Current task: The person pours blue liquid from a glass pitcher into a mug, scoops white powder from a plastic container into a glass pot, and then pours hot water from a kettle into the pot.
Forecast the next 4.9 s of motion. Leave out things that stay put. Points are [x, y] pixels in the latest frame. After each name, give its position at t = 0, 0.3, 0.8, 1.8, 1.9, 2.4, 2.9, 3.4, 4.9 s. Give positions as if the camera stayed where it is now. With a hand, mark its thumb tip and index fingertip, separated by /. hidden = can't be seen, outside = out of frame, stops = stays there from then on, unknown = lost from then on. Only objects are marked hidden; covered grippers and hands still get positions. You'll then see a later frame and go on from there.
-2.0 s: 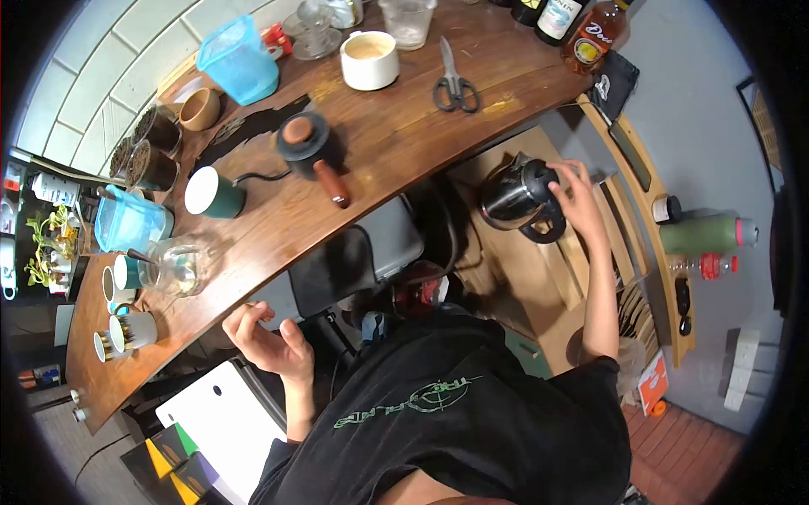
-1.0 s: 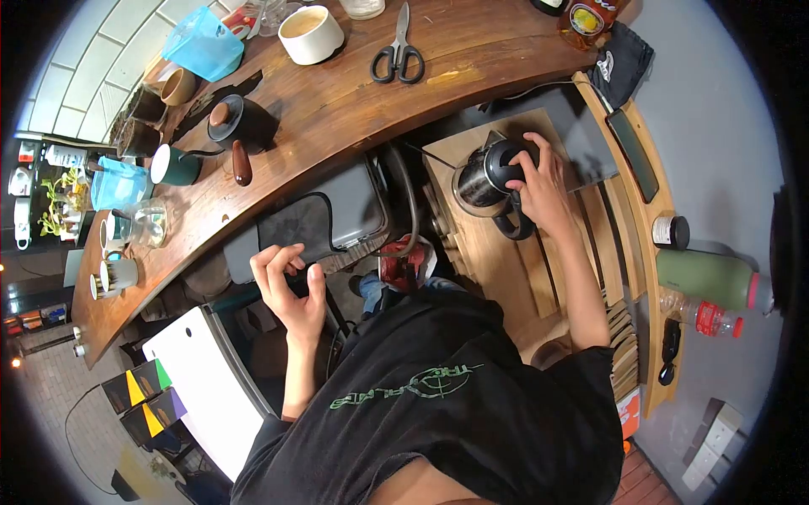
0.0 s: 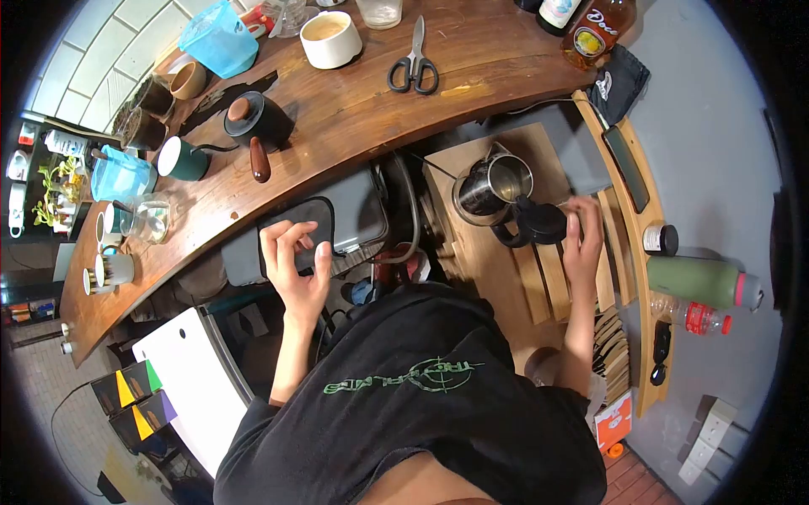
black gooseneck kettle with wooden handle: [259, 122] [259, 122] [259, 122] [259, 122] [259, 122] [259, 122] [256, 119] [286, 136] [396, 233]
round black lid with wooden knob: [243, 112] [243, 112] [243, 112] [243, 112] [243, 112] [243, 112] [243, 112] [285, 125] [484, 71]
left hand: [325, 237]/[312, 222] [322, 242]/[307, 229] [313, 249]/[300, 240] [328, 232]/[320, 218] [326, 235]/[318, 221] [225, 179]/[251, 176] [250, 132]/[261, 144] [272, 171]/[275, 195] [390, 262]/[380, 276]
right hand: [568, 209]/[570, 199] [521, 182]/[513, 177] [521, 184]/[512, 178] [537, 206]/[559, 176] [529, 183]/[552, 157] [505, 171]/[520, 156] [486, 141]/[500, 122] [268, 141]/[255, 116] [548, 222]/[537, 213]

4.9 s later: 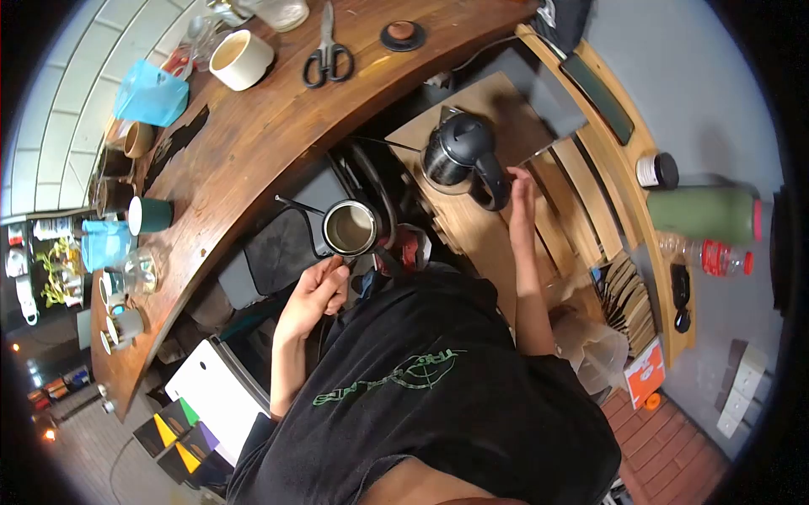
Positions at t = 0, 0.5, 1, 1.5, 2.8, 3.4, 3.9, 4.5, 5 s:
steel and black electric kettle: [460, 151] [459, 150] [458, 150] [458, 144] [435, 248] [437, 254] [434, 259] [435, 258] [428, 250]
black gooseneck kettle with wooden handle: [353, 230] [344, 224] [344, 248] [344, 253] [345, 233] [346, 241] [341, 244] [338, 248] [332, 250]
left hand: [346, 263]/[341, 279] [340, 256]/[340, 273] [348, 275]/[342, 289] [350, 279]/[343, 290] [344, 268]/[348, 278] [343, 274]/[343, 294] [339, 277]/[341, 296] [337, 280]/[336, 300] [329, 282]/[333, 297]
right hand: [520, 177]/[507, 169] [479, 186]/[490, 176] [483, 181]/[487, 186] [488, 178]/[494, 181] [481, 284]/[495, 286] [488, 293]/[506, 296] [484, 299]/[501, 301] [481, 297]/[497, 296] [472, 288]/[476, 280]

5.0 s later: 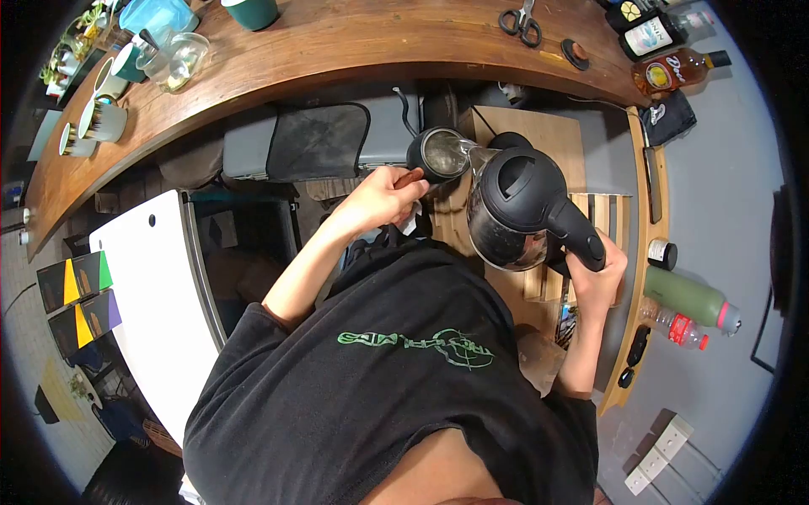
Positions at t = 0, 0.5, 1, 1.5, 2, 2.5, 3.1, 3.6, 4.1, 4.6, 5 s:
steel and black electric kettle: [518, 206] [501, 198] [478, 195] [448, 190] [439, 181] [440, 178] [441, 178] [440, 180] [443, 182] [448, 183] [453, 187]
black gooseneck kettle with wooden handle: [437, 155] [419, 155] [395, 153] [366, 148] [358, 138] [357, 136] [358, 137] [357, 140] [359, 141] [356, 144] [365, 145]
left hand: [428, 180]/[415, 198] [410, 178]/[400, 197] [384, 181]/[375, 199] [356, 176]/[346, 194] [347, 168]/[336, 184] [346, 166]/[335, 183] [346, 167]/[338, 182] [345, 169]/[338, 185] [349, 170]/[343, 185] [344, 173]/[337, 189] [351, 172]/[340, 189]
right hand: [570, 247]/[575, 242] [558, 241]/[569, 247] [536, 240]/[547, 240] [509, 234]/[523, 238] [504, 223]/[513, 223] [504, 217]/[506, 206] [506, 215]/[507, 202] [506, 217]/[506, 207] [511, 219]/[510, 208] [507, 223]/[508, 207] [501, 221]/[504, 213]

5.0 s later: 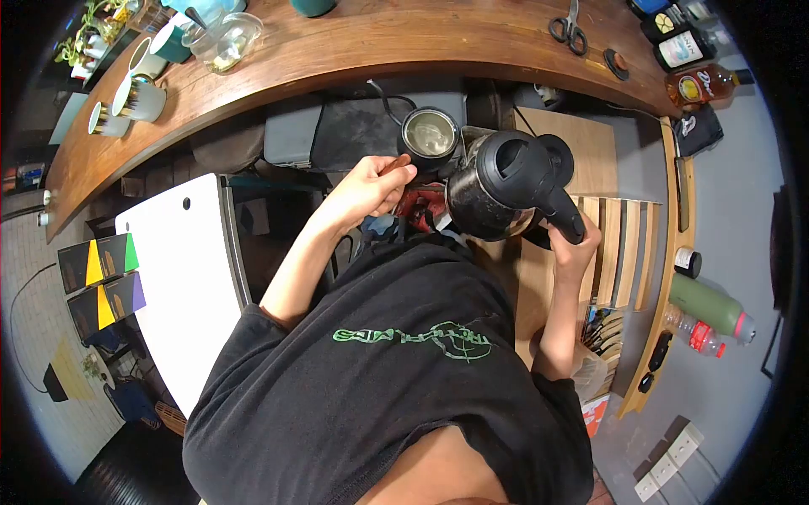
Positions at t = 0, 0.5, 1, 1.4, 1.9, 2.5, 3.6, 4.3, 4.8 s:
steel and black electric kettle: [504, 184] [582, 185] [588, 161] [579, 155] [580, 158] [568, 158] stops
black gooseneck kettle with wooden handle: [430, 138] [457, 139] [480, 152] [465, 158] [480, 150] [471, 147] [450, 40] [430, 19] [435, 11]
round black lid with wooden knob: [616, 63] [616, 63] [616, 63] [616, 63] [616, 63] [616, 63] [474, 17] outside outside
left hand: [415, 163]/[402, 179] [449, 167]/[436, 181] [476, 181]/[464, 197] [461, 189]/[451, 204] [476, 181]/[467, 195] [467, 176]/[460, 189] [445, 65]/[443, 78] [424, 27]/[417, 40] outside/[420, 43]
right hand: [550, 220]/[552, 212] [604, 224]/[605, 224] [603, 188]/[602, 186] [595, 181]/[594, 177] [591, 189]/[589, 191] [647, 143]/[651, 135] [478, 16]/outside outside [541, 4]/outside

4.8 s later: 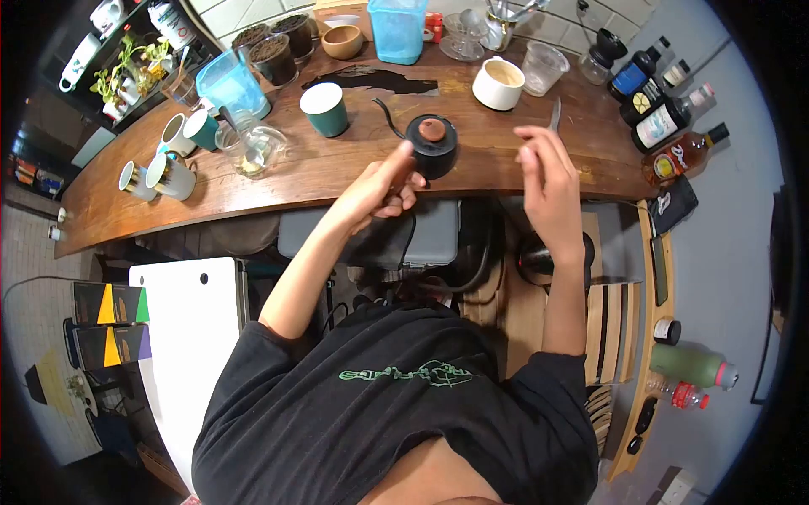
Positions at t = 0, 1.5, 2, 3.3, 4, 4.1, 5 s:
round black lid with wooden knob: [431, 134] [431, 134] [431, 134] [431, 134] [434, 132] [438, 133] [447, 129]
left hand: [405, 139]/[418, 183] [345, 211]/[347, 245] [324, 219]/[324, 252] [325, 193]/[306, 176] [312, 183]/[293, 151] [290, 183]/[275, 163] [294, 188]/[288, 192]
right hand: [514, 153]/[521, 142] [660, 278]/[673, 272] [654, 264]/[662, 256] [447, 236]/[426, 248] [423, 155]/[408, 169] [430, 155]/[415, 170] [460, 132]/[458, 166]

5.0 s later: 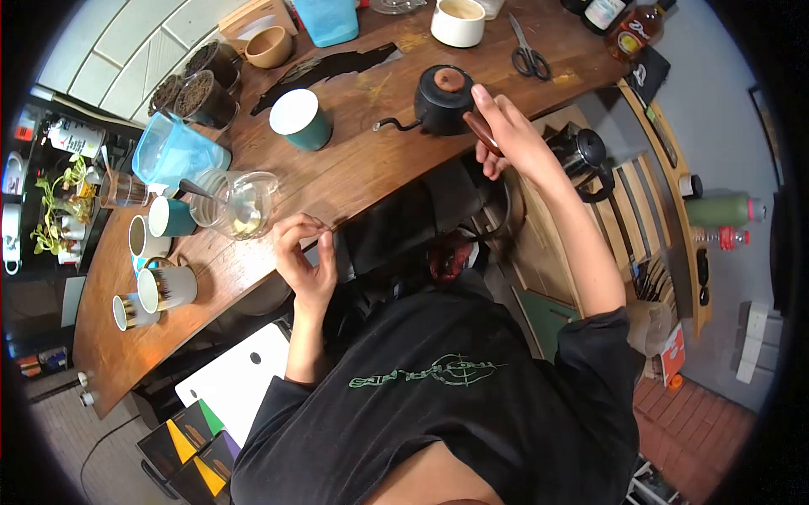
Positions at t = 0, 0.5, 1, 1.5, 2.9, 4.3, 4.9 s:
black gooseneck kettle with wooden handle: [444, 102] [444, 101] [439, 106] [390, 72] [270, 54] [262, 51] [258, 46]
round black lid with wooden knob: [446, 85] [446, 83] [442, 84] [389, 44] [256, 38] [247, 43] [245, 39]
clear glass pot with handle: [235, 205] [235, 205] [235, 205] [233, 202] [267, 196] stops
left hand: [322, 224]/[318, 232] [352, 232]/[343, 234] [260, 227]/[204, 235] [244, 208]/[190, 205] [279, 216]/[227, 193] stops
right hand: [478, 83]/[477, 118] [460, 70]/[474, 131] [458, 76]/[488, 128] [396, 35]/[449, 96] [236, 44]/[313, 64] [230, 50]/[310, 82] [226, 49]/[310, 74]

